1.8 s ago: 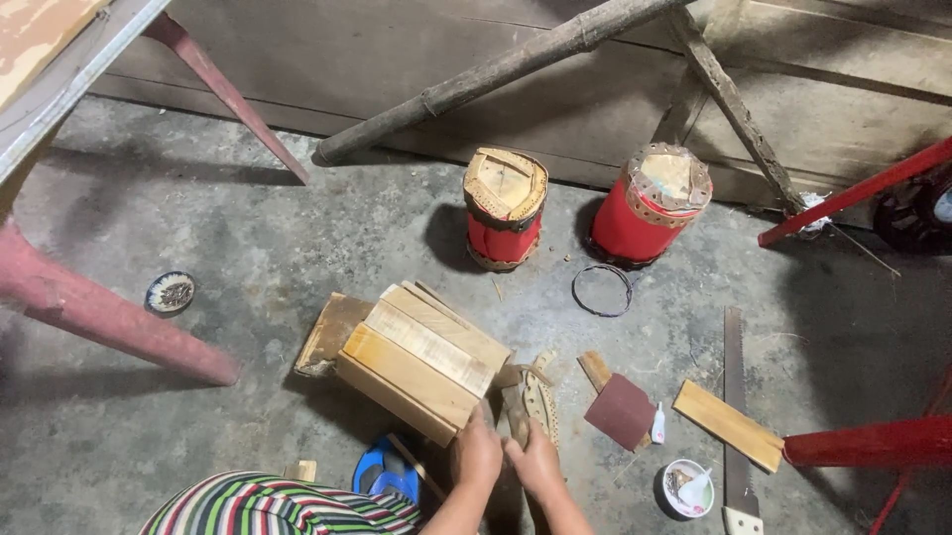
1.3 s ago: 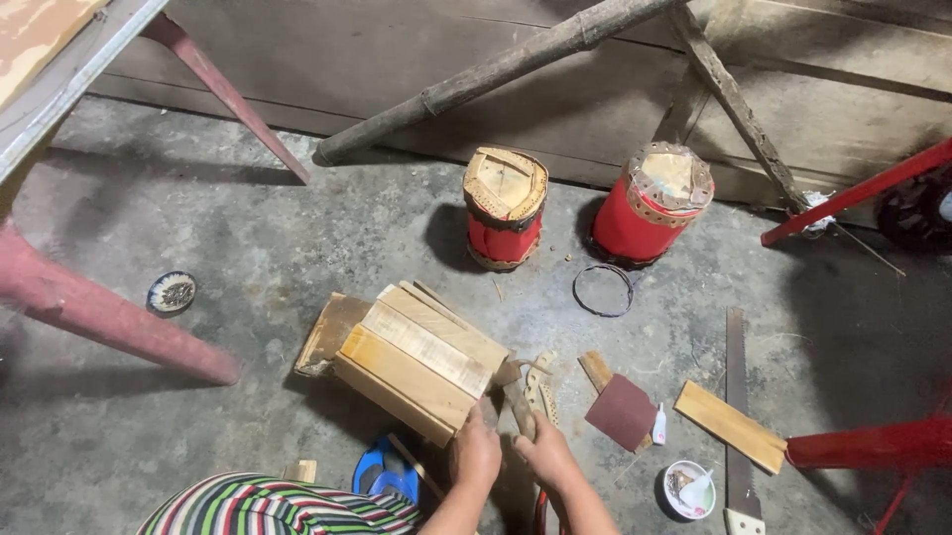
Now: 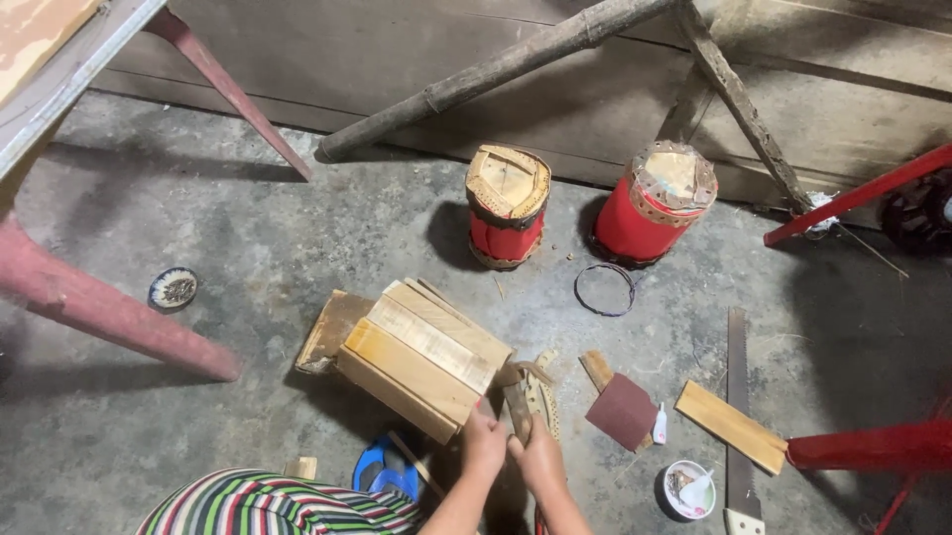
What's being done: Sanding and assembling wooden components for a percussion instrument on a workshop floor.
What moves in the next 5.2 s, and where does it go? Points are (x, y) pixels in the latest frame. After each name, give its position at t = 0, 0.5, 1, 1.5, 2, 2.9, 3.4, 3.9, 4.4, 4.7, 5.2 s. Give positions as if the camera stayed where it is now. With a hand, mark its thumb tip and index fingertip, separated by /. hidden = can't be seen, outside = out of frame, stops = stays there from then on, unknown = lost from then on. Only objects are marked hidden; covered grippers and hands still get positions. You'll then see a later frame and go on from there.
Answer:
left hand: (501, 420)/(480, 401) (492, 424)/(493, 408) (489, 422)/(484, 405) (493, 423)/(495, 425) (494, 433)/(477, 403) (488, 435)/(476, 408) (488, 439)/(482, 410) stops

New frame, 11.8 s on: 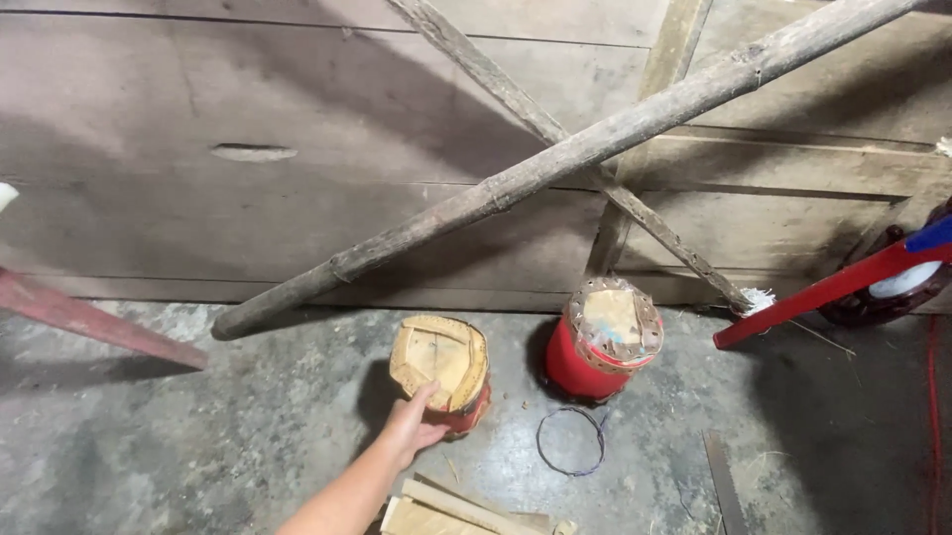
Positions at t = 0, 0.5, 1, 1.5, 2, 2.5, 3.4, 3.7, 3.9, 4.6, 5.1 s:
unpainted wooden stave drum shell: (454, 517) (454, 517) outside outside outside outside outside outside outside outside outside
small red drum with black band: (442, 376) (444, 350) stops
left hand: (435, 382)/(431, 398) (408, 375)/(409, 384) outside outside outside outside outside outside outside outside outside

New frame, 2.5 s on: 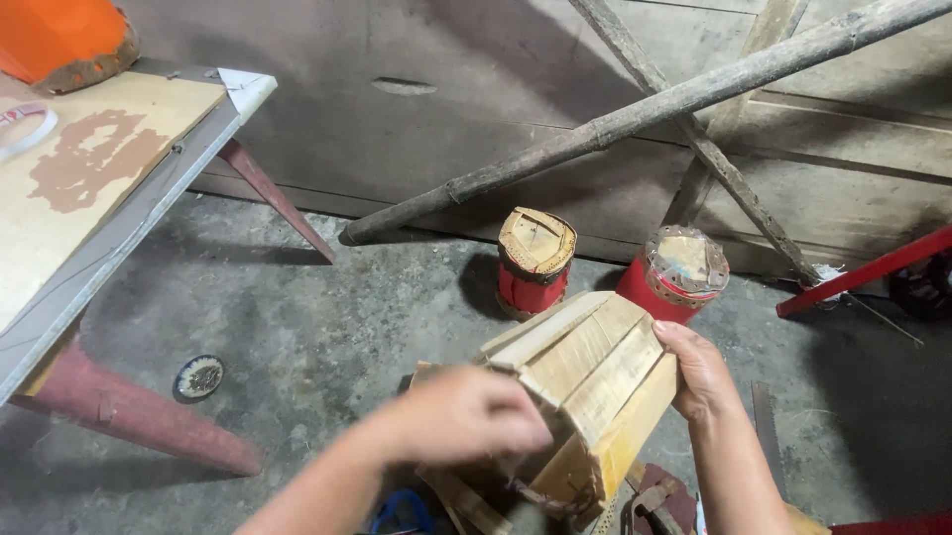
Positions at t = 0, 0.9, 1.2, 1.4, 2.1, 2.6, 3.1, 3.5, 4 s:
unpainted wooden stave drum shell: (573, 401) (530, 435) (514, 434) (515, 437) (521, 436) (501, 409) (457, 385) (463, 385) (465, 381)
left hand: (533, 417)/(541, 424) (465, 410)/(483, 431) (455, 422)/(467, 435) (458, 426)/(466, 434) (465, 418)/(470, 430) (440, 407)/(455, 423) (405, 412)/(432, 412) (415, 408)/(424, 416) (497, 357)/(485, 338)
right hand: (661, 331)/(651, 328) (536, 356)/(532, 356) (502, 355)/(502, 355) (502, 359)/(501, 360) (547, 342)/(546, 333) (551, 401)/(544, 407) (506, 360)/(507, 362) (510, 366)/(517, 361) (555, 386)/(555, 373)

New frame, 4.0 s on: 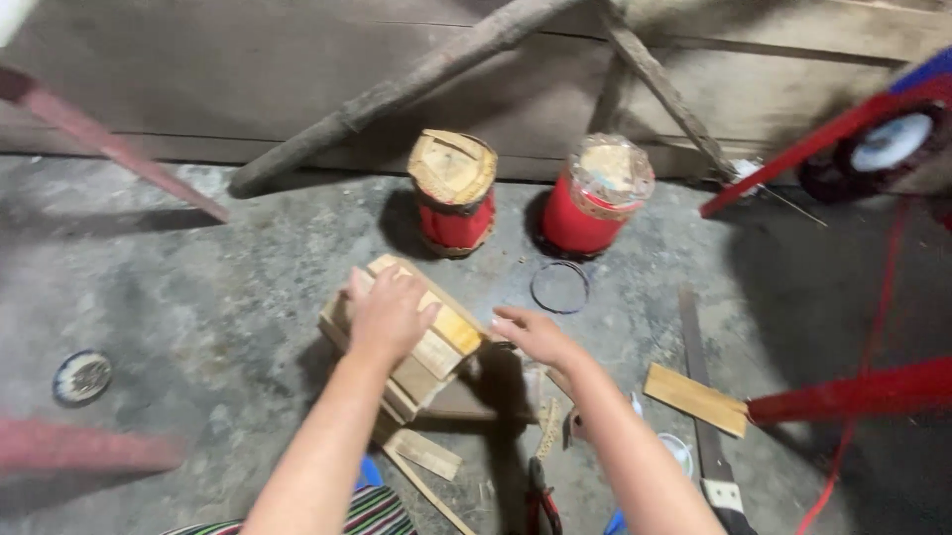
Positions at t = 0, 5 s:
right hand: (500, 327)/(499, 313) (684, 456)/(684, 451)

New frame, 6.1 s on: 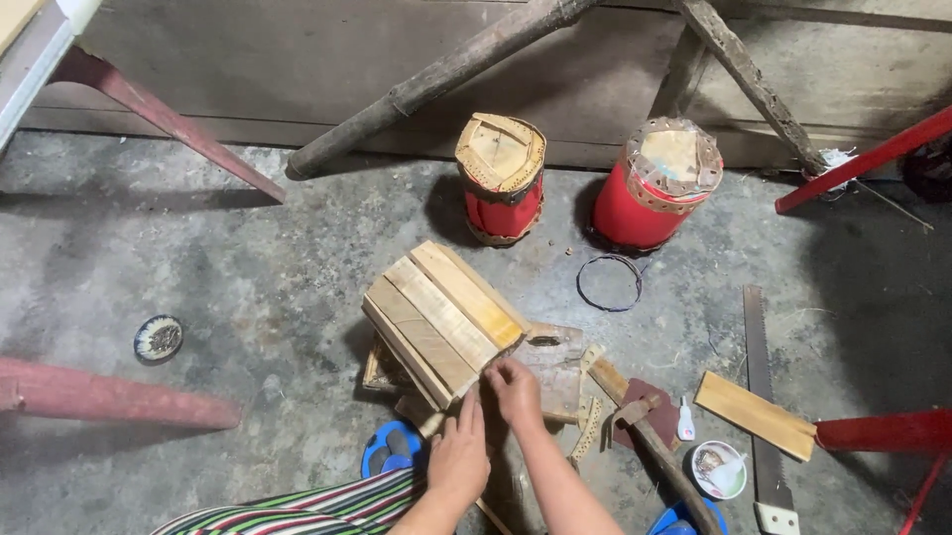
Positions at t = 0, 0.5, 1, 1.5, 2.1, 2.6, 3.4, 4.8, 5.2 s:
claw hammer with wooden handle: (665, 462) (665, 462) (665, 462) (665, 462) (665, 462) (648, 445) (531, 417) (522, 407) (522, 405)
left hand: (473, 453)/(469, 402) (478, 445)/(473, 399) (481, 437)/(475, 395) (490, 424)/(482, 392) (481, 425)/(478, 382) (485, 419)/(476, 372) (471, 427)/(468, 388) (477, 427)/(469, 411) (480, 426)/(466, 410)
right hand: (491, 377)/(491, 375) (492, 375)/(492, 373) (487, 379)/(487, 372) (478, 376)/(481, 371) (499, 379)/(500, 369) (639, 459)/(659, 436) (518, 423)/(534, 411) (506, 410)/(526, 405) (506, 409)/(527, 406)

